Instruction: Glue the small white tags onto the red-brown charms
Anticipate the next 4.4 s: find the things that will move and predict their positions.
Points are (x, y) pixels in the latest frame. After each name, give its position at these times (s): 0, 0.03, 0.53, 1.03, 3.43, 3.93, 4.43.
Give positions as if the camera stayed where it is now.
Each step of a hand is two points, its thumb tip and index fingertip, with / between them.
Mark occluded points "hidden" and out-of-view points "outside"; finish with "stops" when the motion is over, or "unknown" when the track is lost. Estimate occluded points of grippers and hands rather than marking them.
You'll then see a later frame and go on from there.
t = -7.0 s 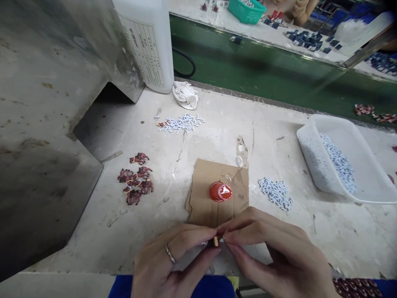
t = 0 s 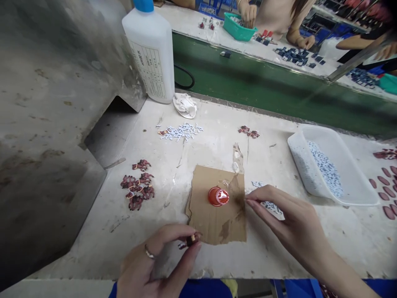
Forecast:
red-brown charm: (192, 240) (192, 240) (201, 239) (213, 237) (251, 137) stops
small white tag: (244, 199) (241, 200) (227, 196) (225, 229) hidden hidden hidden
small white tag: hidden hidden hidden hidden hidden (248, 182) (238, 199)
right hand: (250, 200)/(246, 204) (248, 201)/(244, 205) (238, 199)/(228, 201) (231, 231)/(224, 236) (261, 184)/(253, 186) (253, 181)/(249, 186) (241, 199)/(239, 204)

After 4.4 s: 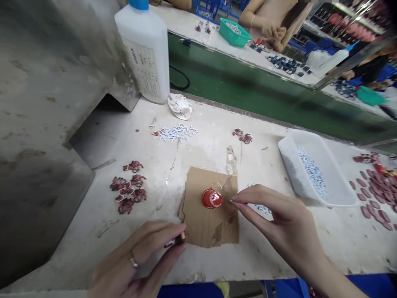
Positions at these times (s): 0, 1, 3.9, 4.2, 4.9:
red-brown charm: (178, 239) (206, 241) (247, 144) stops
red-brown charm: hidden hidden hidden (173, 236) (189, 235)
small white tag: (231, 201) (216, 233) hidden hidden hidden
left hand: (176, 241)/(182, 234) (203, 241)/(207, 235) unknown
right hand: (234, 202)/(232, 207) (221, 235)/(214, 240) (240, 170)/(236, 174) (250, 178)/(245, 176) (246, 177)/(243, 181)

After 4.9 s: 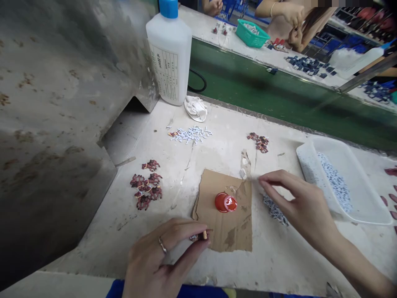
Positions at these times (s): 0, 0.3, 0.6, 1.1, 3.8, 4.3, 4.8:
red-brown charm: (201, 236) (202, 235) (203, 236) (215, 239) (264, 134) stops
small white tag: (259, 180) (239, 206) (237, 205) (242, 216) hidden hidden hidden
left hand: (202, 234)/(206, 230) (205, 235)/(207, 232) (207, 238)/(209, 232) (217, 237)/(223, 233) unknown
right hand: (262, 183)/(258, 186) (246, 209)/(240, 213) (245, 207)/(239, 212) (247, 218)/(242, 224) (276, 213)/(263, 212) (266, 210)/(257, 211) (265, 208)/(261, 212)

